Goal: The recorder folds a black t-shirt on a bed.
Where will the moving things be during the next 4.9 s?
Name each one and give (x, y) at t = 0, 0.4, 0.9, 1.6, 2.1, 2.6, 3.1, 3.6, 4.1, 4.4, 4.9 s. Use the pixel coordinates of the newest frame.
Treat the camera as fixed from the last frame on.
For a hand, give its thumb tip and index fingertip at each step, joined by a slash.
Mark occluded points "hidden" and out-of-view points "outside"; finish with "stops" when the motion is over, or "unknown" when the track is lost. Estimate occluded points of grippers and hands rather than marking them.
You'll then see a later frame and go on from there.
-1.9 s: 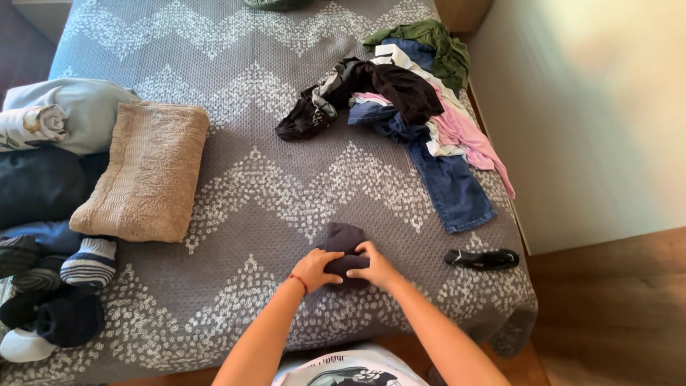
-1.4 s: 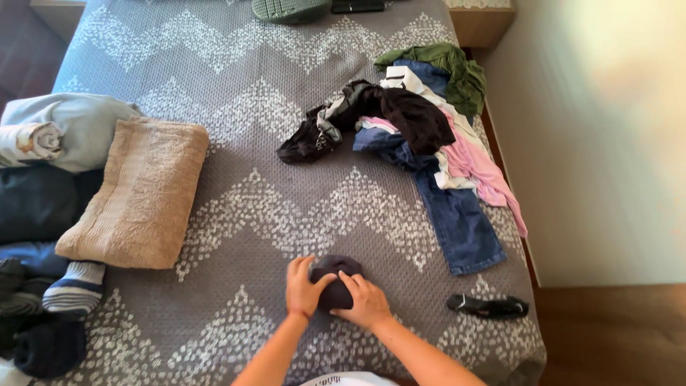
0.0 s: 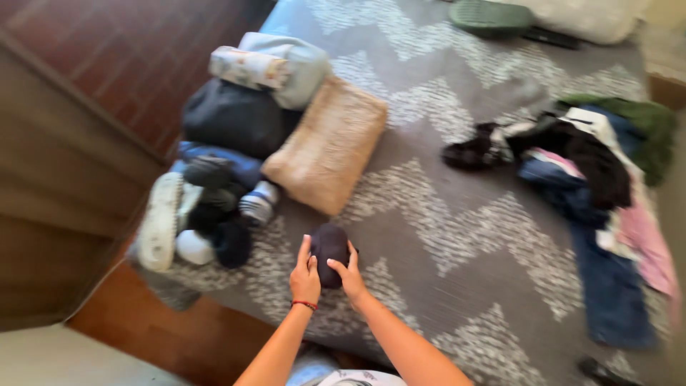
dark purple folded garment: (330, 254) (293, 217) (287, 219) (277, 208) stops
black printed t-shirt: (547, 145) (547, 145) (547, 145) (547, 145) (547, 145) (547, 145) (547, 145) (536, 142) (543, 153) (493, 185) (442, 267)
left hand: (314, 256)/(302, 237) (283, 229)/(282, 212) (285, 236)/(274, 215) (314, 259)/(310, 234) (371, 282)/(368, 253) (423, 267)/(413, 240) (466, 198)/(467, 166) (532, 150)/(549, 135) (534, 206)/(531, 199) (489, 209)/(485, 193) (411, 262)/(412, 261)
right hand: (330, 261)/(345, 240) (292, 229)/(311, 217) (291, 230)/(302, 222) (345, 278)/(361, 254) (411, 292)/(432, 273) (468, 282)/(485, 259) (495, 255)/(520, 236) (496, 255)/(520, 235) (525, 192)/(551, 172) (471, 242)/(469, 230) (461, 305)/(454, 280)

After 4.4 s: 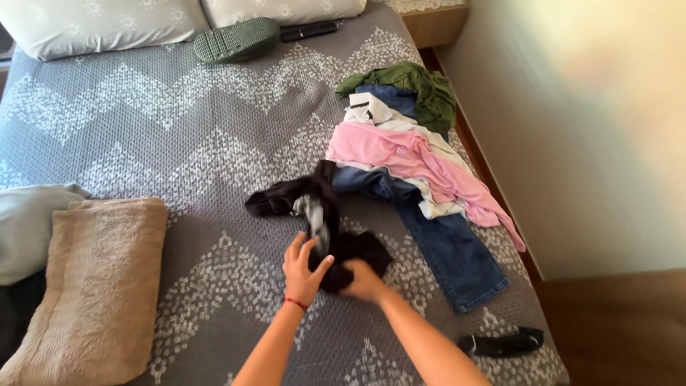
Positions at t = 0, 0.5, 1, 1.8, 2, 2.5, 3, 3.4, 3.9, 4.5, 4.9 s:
black printed t-shirt: (322, 231) (313, 350) (285, 283) (285, 283) (285, 283) (285, 283) (285, 283) (323, 363) outside outside outside
pile of mixed clothes (jeans, pink, white, green): (413, 163) (413, 163) (413, 163) (404, 104) (403, 97) (403, 90) stops
left hand: (330, 257)/(318, 244) (290, 350)/(294, 344) (365, 236)/(370, 197) (354, 148)/(361, 131) (355, 137)/(361, 120) (363, 156)/(352, 139) (352, 237)/(346, 217) (330, 321)/(318, 298) (276, 373)/(257, 362) outside outside
right hand: (337, 293)/(333, 278) outside/(333, 355) (383, 237)/(421, 205) (379, 154)/(400, 126) (378, 141)/(399, 113) (375, 152)/(389, 135) (355, 231)/(357, 212) (334, 311)/(342, 285) outside/(339, 371) (389, 322)/(391, 325) outside/(362, 347)

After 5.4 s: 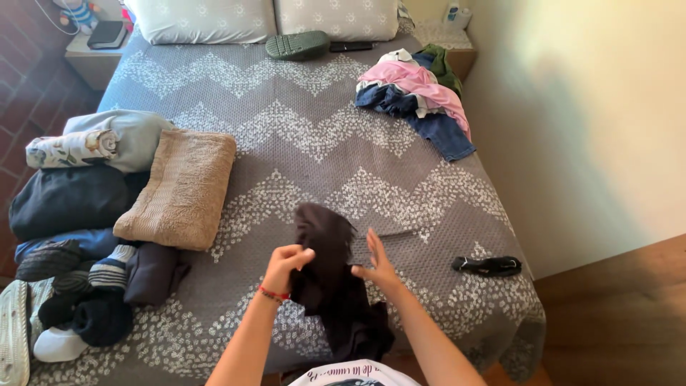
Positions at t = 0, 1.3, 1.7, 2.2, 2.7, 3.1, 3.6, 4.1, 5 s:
black printed t-shirt: (334, 284) (333, 275) (337, 263) (341, 229) (349, 215) (349, 222) (350, 230) (353, 67) (334, 204)
left hand: (309, 252)/(295, 265) (307, 222)/(308, 219) (312, 236)/(298, 221) (275, 175)/(271, 176) (254, 160)/(252, 158) (263, 177)/(269, 179) (258, 198)/(248, 189) (218, 45)/(227, 45) (248, 269)/(243, 250)
right hand: (351, 270)/(370, 232) (348, 248)/(354, 230) (362, 223)/(373, 214) (386, 221)/(374, 198) (412, 201)/(422, 195) (427, 200)/(428, 194) (418, 218)/(419, 208) (472, 45)/(463, 35) (373, 292)/(372, 268)

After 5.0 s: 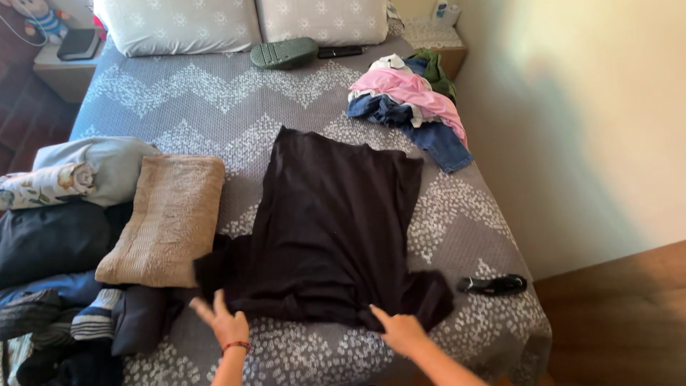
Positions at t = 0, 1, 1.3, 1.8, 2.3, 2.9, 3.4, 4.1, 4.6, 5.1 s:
black printed t-shirt: (330, 236) (307, 258) (306, 253) (322, 123) (347, 221) (344, 239) (343, 238) (348, 235) (345, 240) (345, 241)
left hand: (240, 313)/(234, 293) (270, 366)/(289, 374) (263, 338)/(262, 349) (177, 119)/(206, 111) (261, 257)/(246, 258) (264, 330)/(254, 341) (266, 352)/(264, 362) (275, 366)/(274, 366) (257, 382)/(255, 370) (256, 382)/(253, 368)
right hand: (375, 333)/(373, 305) (392, 253)/(387, 256) (378, 236)/(367, 247) (475, 87)/(461, 77) (449, 256)/(446, 257) (442, 293)/(450, 294) (449, 287)/(474, 286) (478, 301)/(478, 295) (495, 305)/(500, 299) (481, 305)/(481, 298)

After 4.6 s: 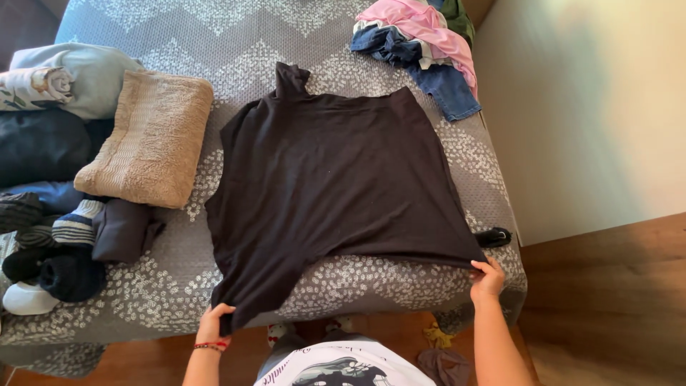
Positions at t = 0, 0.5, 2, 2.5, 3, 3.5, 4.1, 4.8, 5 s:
black printed t-shirt: (332, 182) (332, 183) (339, 191) (351, 198) (339, 173) (339, 177) (344, 158) (346, 168) (337, 156)
left hand: (233, 306)/(232, 295) (232, 306)/(231, 294) (201, 239)/(196, 236) (231, 225)/(220, 230) (229, 237)/(226, 233) (273, 108)/(269, 109) (287, 96)/(285, 99) (269, 96)/(261, 74) (268, 87)/(267, 64)
right hand: (475, 262)/(481, 256) (461, 260)/(462, 254) (304, 286)/(285, 276) (257, 153)/(248, 140) (244, 129)/(238, 119) (309, 100)/(316, 98) (317, 74)/(324, 69) (322, 85)/(328, 85) (312, 87)/(310, 74)

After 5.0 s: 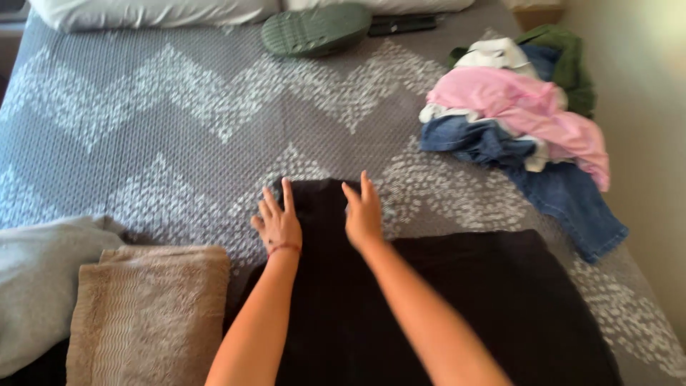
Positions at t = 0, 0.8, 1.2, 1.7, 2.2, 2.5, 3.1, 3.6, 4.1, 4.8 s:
black printed t-shirt: (402, 322) (398, 363) (398, 363) (398, 363) (393, 370) outside outside (381, 364) (382, 360) (385, 353)
right hand: (352, 206)/(349, 188) outside outside outside outside outside outside (565, 359)/(554, 345) (562, 385)/(564, 341) outside

